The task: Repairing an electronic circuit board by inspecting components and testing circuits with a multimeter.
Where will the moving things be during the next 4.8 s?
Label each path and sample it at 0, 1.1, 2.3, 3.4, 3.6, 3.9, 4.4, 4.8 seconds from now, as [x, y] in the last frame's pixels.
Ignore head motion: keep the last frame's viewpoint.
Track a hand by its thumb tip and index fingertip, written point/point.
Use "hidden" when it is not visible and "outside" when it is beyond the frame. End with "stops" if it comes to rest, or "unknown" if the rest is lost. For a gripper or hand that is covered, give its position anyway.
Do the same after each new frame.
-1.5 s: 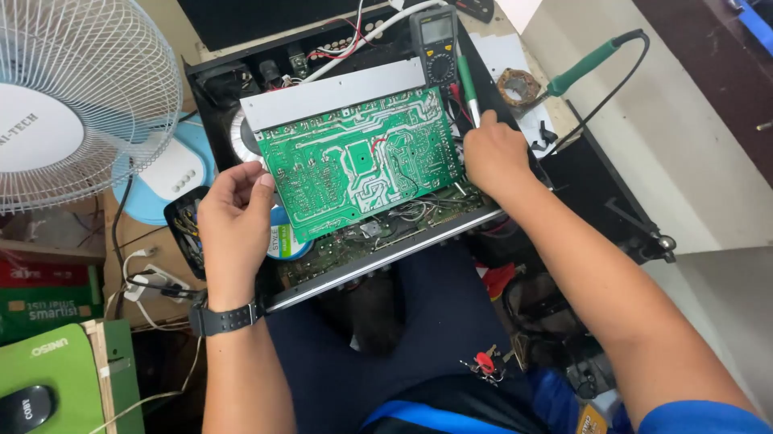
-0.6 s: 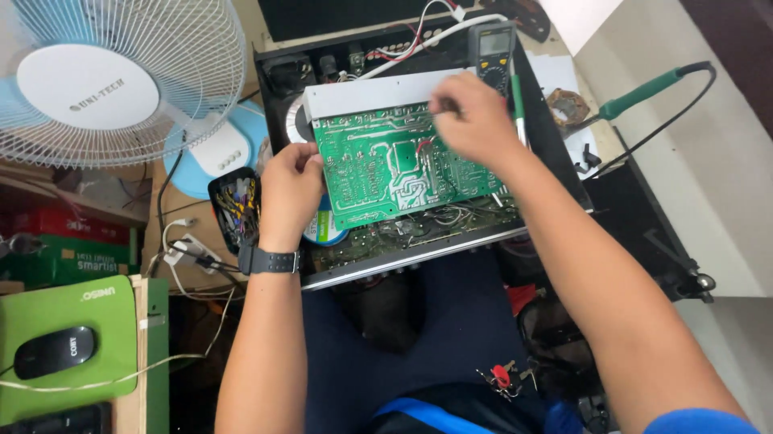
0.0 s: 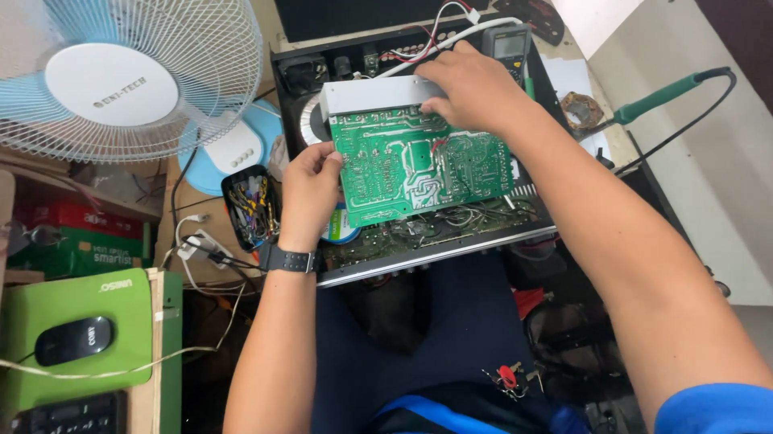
green circuit board with aluminium heatsink: [420, 157] [380, 194] [416, 186] [418, 186] [417, 184] [419, 184] [418, 184] [426, 158]
left hand: [337, 154]/[347, 148] [325, 234]/[318, 204] [359, 224]/[346, 201] [366, 229]/[360, 204] [370, 223]/[365, 204] [371, 218]/[364, 204] [370, 218]/[360, 202] [394, 194]/[381, 174]
right hand: [424, 108]/[419, 77] [372, 126]/[335, 99] [413, 135]/[393, 105] [405, 139]/[388, 107] [405, 137]/[390, 106] [405, 136]/[393, 105] [400, 144]/[389, 110] [420, 108]/[405, 76]

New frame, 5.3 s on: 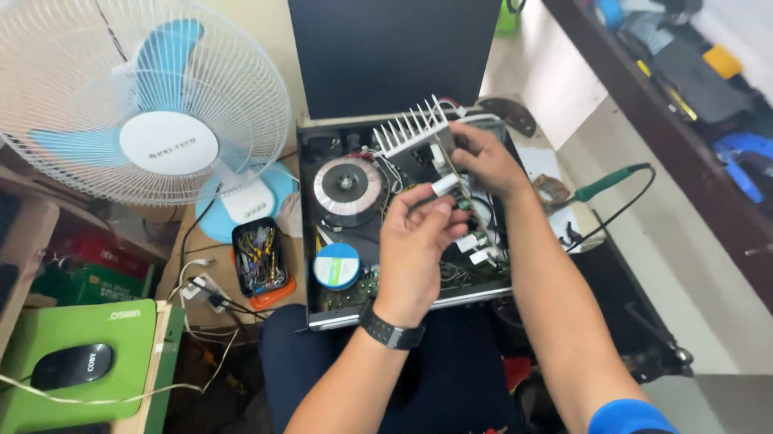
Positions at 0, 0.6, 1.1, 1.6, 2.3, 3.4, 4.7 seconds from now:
green circuit board with aluminium heatsink: [459, 187] [485, 189] [410, 233] [409, 239] [416, 234] [415, 229] [413, 227]
left hand: [446, 208]/[431, 189] [482, 219]/[465, 205] [374, 255]/[365, 242] [367, 273]/[363, 247] [369, 269]/[368, 251] [364, 270]/[356, 249] [366, 266]/[366, 250]
right hand: [442, 153]/[437, 127] [454, 164]/[445, 146] [401, 194]/[389, 168] [395, 203]/[384, 177] unknown

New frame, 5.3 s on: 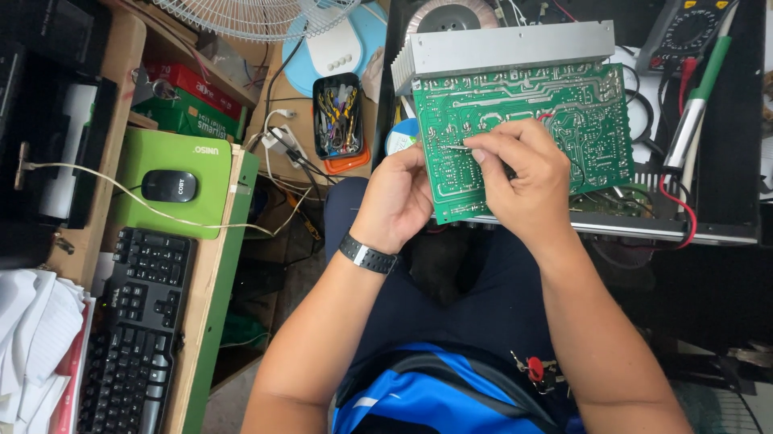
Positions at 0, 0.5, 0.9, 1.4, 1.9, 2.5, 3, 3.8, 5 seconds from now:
metal tweezers: [478, 151] [477, 149] [477, 148] [474, 149] [466, 179] [461, 173] [456, 171] [456, 168] [474, 170]
right hand: [480, 144]/[467, 142] [482, 143]/[470, 140] [481, 144]/[469, 140] [477, 145]/[467, 140] [465, 172]/[461, 161] [465, 168]/[458, 158] [461, 167]/[453, 157] [463, 166]/[453, 158] [475, 163]/[466, 155]

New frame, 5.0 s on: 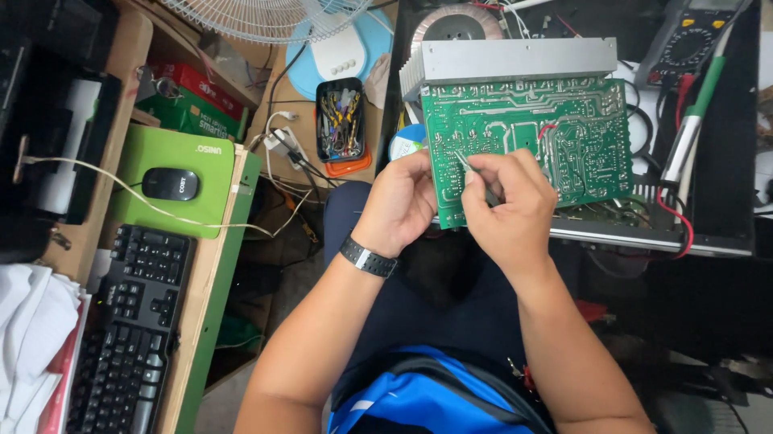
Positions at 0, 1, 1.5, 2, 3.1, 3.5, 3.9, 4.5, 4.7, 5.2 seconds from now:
metal tweezers: [477, 178] [479, 180] [481, 179] [480, 179] [493, 102] [498, 74] stops
right hand: [478, 171]/[470, 163] [478, 173]/[472, 163] [479, 173]/[476, 163] [480, 173]/[477, 162] [467, 97]/[461, 42] [470, 82]/[467, 38] stops

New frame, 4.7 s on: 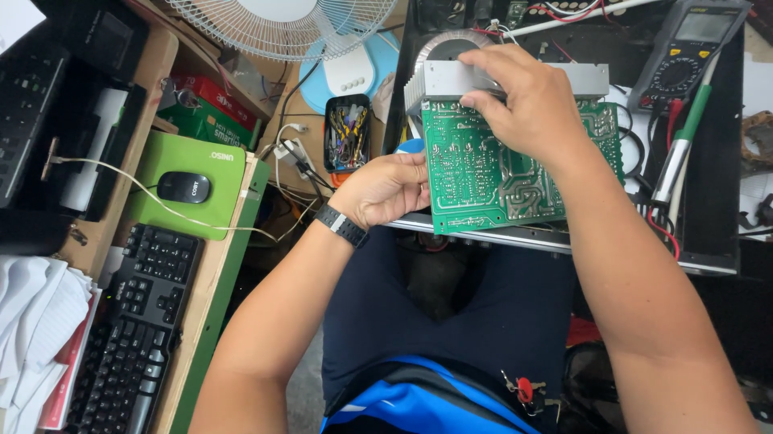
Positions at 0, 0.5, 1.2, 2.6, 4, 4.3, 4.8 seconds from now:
left hand: [439, 170]/[445, 163] [440, 172]/[446, 165] [439, 172]/[451, 158] [441, 172]/[451, 164] [404, 156]/[412, 165] [402, 153]/[411, 159] [402, 147]/[412, 151]

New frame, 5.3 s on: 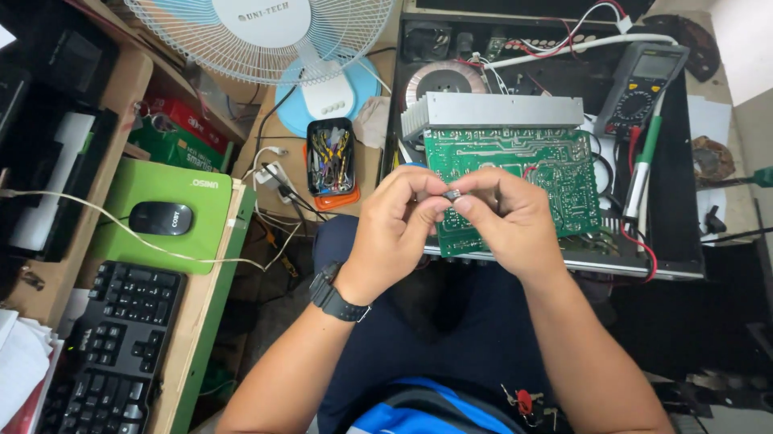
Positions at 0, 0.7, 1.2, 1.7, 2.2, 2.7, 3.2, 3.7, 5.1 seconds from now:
green circuit board with aluminium heatsink: [510, 166] [510, 166] [510, 166] [510, 166] [510, 166] [502, 183] [496, 174] [529, 138] [652, 115]
metal tweezers: [498, 197] [513, 199] [627, 208] [680, 159] hidden hidden hidden hidden hidden
small electronic component: [451, 195] [470, 201] [482, 200] [473, 192] [457, 188] [429, 183] [399, 185] [403, 177] [639, 182]
left hand: [443, 198]/[442, 190] [466, 205]/[463, 195] [480, 204]/[478, 199] [467, 199]/[466, 195] [454, 193]/[451, 188] [426, 188]/[424, 186] [399, 188]/[398, 184] [402, 180]/[402, 179] [634, 186]/[632, 182]
right hand: [456, 200]/[452, 184] [472, 199]/[472, 188] [599, 204]/[603, 185] [662, 170]/[668, 148] [619, 169]/[627, 165] [483, 127]/[476, 90] [453, 135]/[445, 95] [527, 80]/[532, 21] outside

